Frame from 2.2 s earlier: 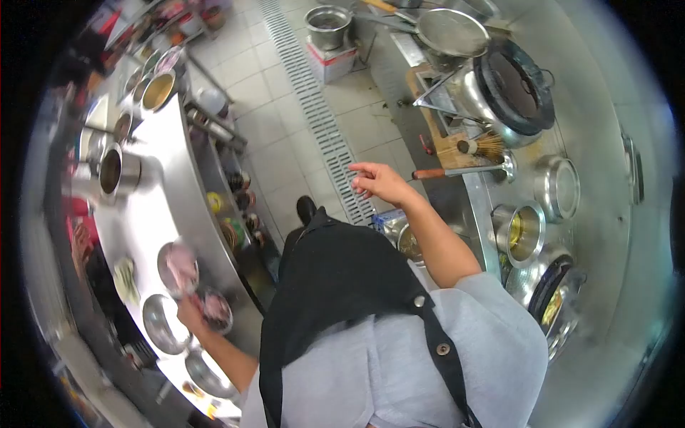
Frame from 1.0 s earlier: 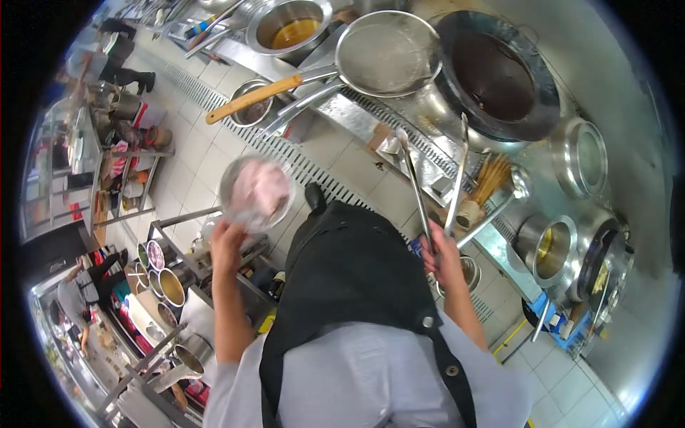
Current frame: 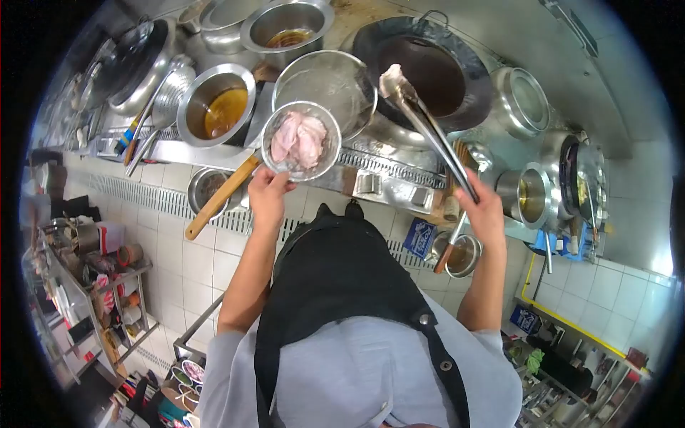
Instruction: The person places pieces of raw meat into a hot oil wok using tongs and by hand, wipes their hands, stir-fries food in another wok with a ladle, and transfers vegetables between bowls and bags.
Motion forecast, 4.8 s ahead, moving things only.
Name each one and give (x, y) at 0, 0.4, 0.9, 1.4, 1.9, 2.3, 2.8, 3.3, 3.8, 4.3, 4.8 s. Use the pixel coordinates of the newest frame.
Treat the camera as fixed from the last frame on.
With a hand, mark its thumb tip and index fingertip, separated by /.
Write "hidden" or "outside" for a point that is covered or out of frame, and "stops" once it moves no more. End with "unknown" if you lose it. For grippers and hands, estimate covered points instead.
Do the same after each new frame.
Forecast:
small steel bowl: (301, 140) (322, 139) (331, 108) (323, 110) (328, 109) (339, 105) (314, 115) (311, 122) (309, 113) (315, 112) (322, 117)
metal tongs: (435, 137) (446, 82) (405, 140) (411, 146) (409, 147) (419, 151) (391, 144) (449, 108) (412, 122) (427, 132) (444, 101)
raw chicken wing: hidden hidden hidden hidden hidden hidden (333, 113) (413, 69) hidden hidden hidden
left hand: (283, 171)/(280, 177) (302, 170)/(300, 174) (312, 144)/(308, 153) (309, 140)/(306, 147) (315, 143)/(312, 152) (315, 140)/(315, 149) (287, 137)/(275, 136) (292, 146)/(291, 150) (294, 143)/(291, 154) (296, 142)/(293, 152) (304, 145)/(299, 155)
right hand: (454, 193)/(462, 171) (459, 110)/(467, 96) (448, 184)/(446, 154) (446, 190)/(448, 162) (442, 189)/(444, 160) (447, 191)/(448, 167) (418, 177)/(418, 157) (465, 143)/(472, 128) (447, 165)/(449, 136) (460, 175)/(461, 151) (468, 146)/(476, 123)

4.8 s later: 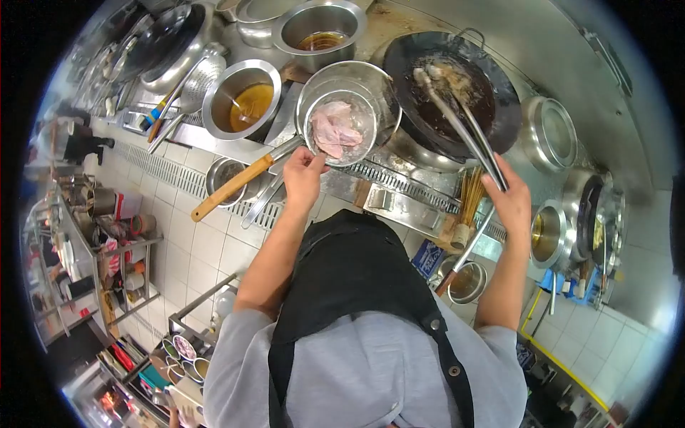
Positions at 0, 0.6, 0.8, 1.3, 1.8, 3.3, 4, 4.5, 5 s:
small steel bowl: (340, 128) (338, 123) (347, 132) (345, 127) (365, 129) (344, 123) (354, 116) (360, 114) (352, 126)
metal tongs: (466, 128) (457, 151) (462, 131) (435, 153) (435, 160) (489, 151) (452, 144) (427, 159) (488, 102)
raw chicken wing: hidden (416, 97) (431, 90) hidden hidden hidden hidden hidden hidden
raw chicken wing: hidden hidden hidden hidden hidden (344, 118) (352, 107) (370, 109) (468, 66)
raw chicken wing: hidden (328, 142) (335, 149) (332, 142) (346, 140) (332, 140) (340, 130) (352, 130) (344, 143)
left hand: (319, 154)/(313, 164) (319, 152)/(316, 158) (325, 156)/(319, 162) (324, 155)/(318, 165) (333, 152)/(327, 161) (319, 149)/(315, 158) (331, 142)/(326, 153) (338, 142)/(332, 148) (328, 152)/(325, 157)
right hand: (484, 179)/(496, 155) (475, 198)/(483, 177) (475, 168)/(485, 150) (462, 188)/(469, 157) (465, 204)/(470, 172) (501, 197)/(510, 178) (476, 193)/(485, 166) (454, 206)/(457, 179) (495, 131)/(507, 119)

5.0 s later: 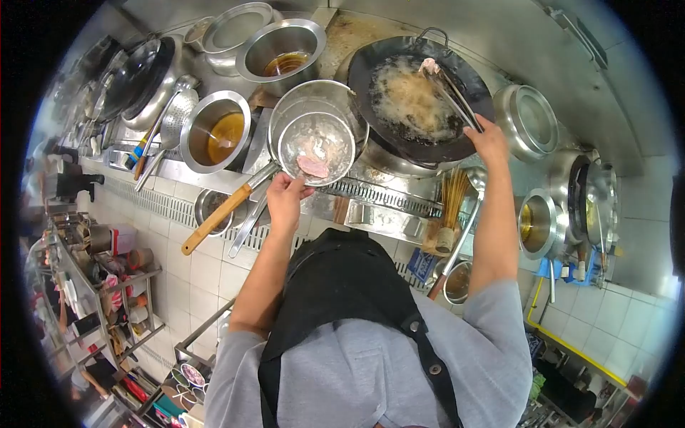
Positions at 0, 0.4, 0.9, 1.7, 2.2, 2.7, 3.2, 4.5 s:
small steel bowl: (317, 149) (305, 142) (315, 129) (277, 182) (255, 203) (227, 345) outside outside
metal tongs: (455, 101) (431, 116) (428, 157) (458, 210) (395, 206) hidden hidden hidden
clump of floured raw meat: hidden hidden hidden hidden hidden outside outside (313, 424)
raw chicken wing: (312, 166) (300, 158) (378, 99) hidden hidden hidden hidden hidden
left hand: (298, 176)/(296, 182) (292, 171)/(288, 180) (297, 159)/(292, 167) (262, 209)/(260, 215) (241, 232)/(242, 237) (245, 365)/(249, 364) outside outside
right hand: (465, 130)/(476, 116) (447, 161)/(455, 135) (452, 207)/(457, 182) (436, 261)/(462, 248) (386, 235)/(412, 221) (343, 255)/(330, 239) (316, 327)/(302, 325) outside

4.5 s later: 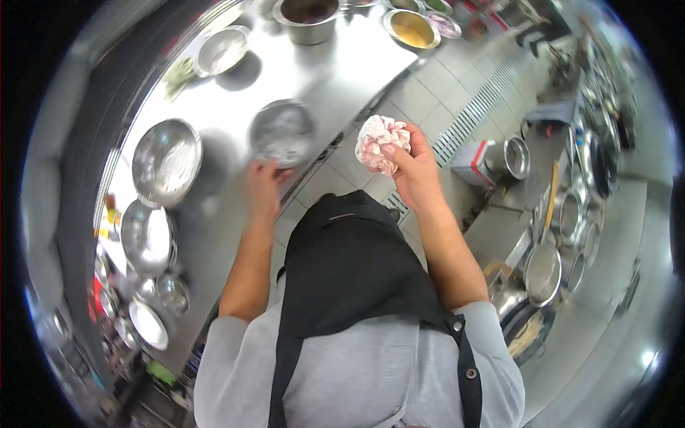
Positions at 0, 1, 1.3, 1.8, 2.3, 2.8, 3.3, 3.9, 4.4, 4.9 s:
clump of floured raw meat: (382, 143) (514, 265) (525, 268) (533, 272) (536, 285) (533, 291) (531, 283) (528, 277) (533, 282) (530, 288)
small floured meat piece: hidden hidden hidden (562, 296) (562, 325) (555, 328) (537, 319) hidden hidden hidden
left hand: (270, 161)/(271, 161) (545, 287)/(543, 285) (558, 282)/(553, 287) (569, 283)/(562, 286) (565, 298)/(560, 300) (563, 303)/(555, 308) (560, 292)/(555, 295) (557, 289)/(551, 292) (557, 292)/(554, 294) (558, 299)/(553, 299)
right hand: (381, 146)/(385, 124) (540, 293)/(541, 289) (553, 302)/(553, 301) (561, 298)/(562, 299) (562, 325)/(564, 324) (557, 327)/(559, 323) (539, 314)/(540, 314) (535, 334)/(534, 334) (554, 302)/(559, 300) (555, 308)/(558, 304)

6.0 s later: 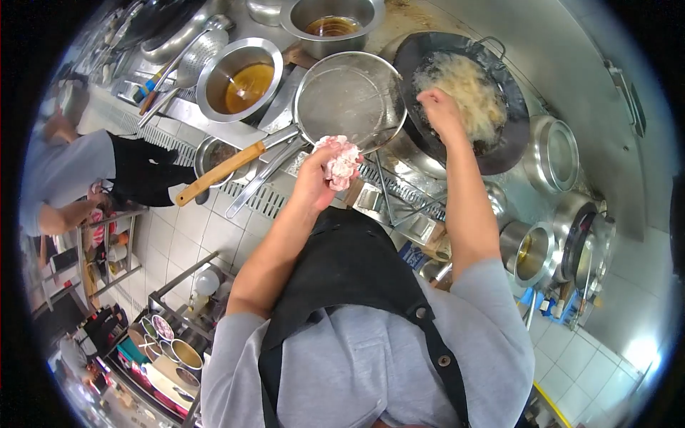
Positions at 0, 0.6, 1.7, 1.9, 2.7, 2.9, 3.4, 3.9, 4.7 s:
clump of floured raw meat: (339, 162) (350, 164) (375, 162) (377, 156) (362, 143) (365, 148) (377, 160) (365, 159) (345, 165)
small floured meat piece: hidden hidden hidden hidden hidden hidden (399, 155) (454, 143) hidden
left hand: (334, 146)/(341, 140) (352, 149)/(359, 142) (369, 147)/(378, 140) (371, 168)/(373, 132) (357, 143)/(365, 128) (358, 140)/(367, 130) (374, 146)/(377, 139) (353, 141)/(371, 141) (345, 153)/(347, 151)
right hand: (419, 95)/(418, 93) (431, 143)/(429, 134) (466, 144)/(466, 146) (461, 141)/(462, 132) (465, 146)/(461, 141) (433, 133)/(430, 121) (398, 159)/(392, 148) (464, 131)/(461, 131) (373, 126)/(367, 96)

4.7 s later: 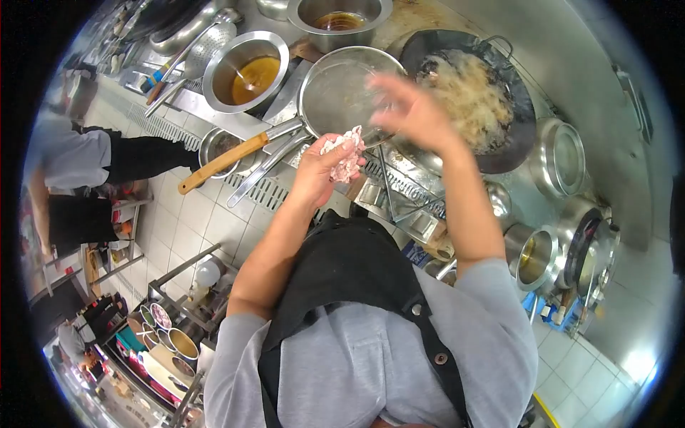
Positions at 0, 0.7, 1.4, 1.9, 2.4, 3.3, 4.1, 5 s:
clump of floured raw meat: (345, 155) (377, 156) (382, 147) (385, 147) (387, 142) (402, 140) (411, 164) (428, 159)
left hand: (345, 144)/(347, 141) (365, 147)/(380, 137) (389, 147)/(389, 140) (394, 153)/(386, 133) (391, 146)/(386, 128) (400, 141)/(401, 128) (406, 154)/(415, 155) (431, 156)/(434, 150)
right hand: (373, 117)/(368, 87) (483, 139)/(481, 141) (396, 161)/(400, 140) (447, 149)/(451, 138) (406, 158)/(419, 133) (462, 146)/(475, 125) (420, 165)/(422, 143) (501, 140)/(503, 127)

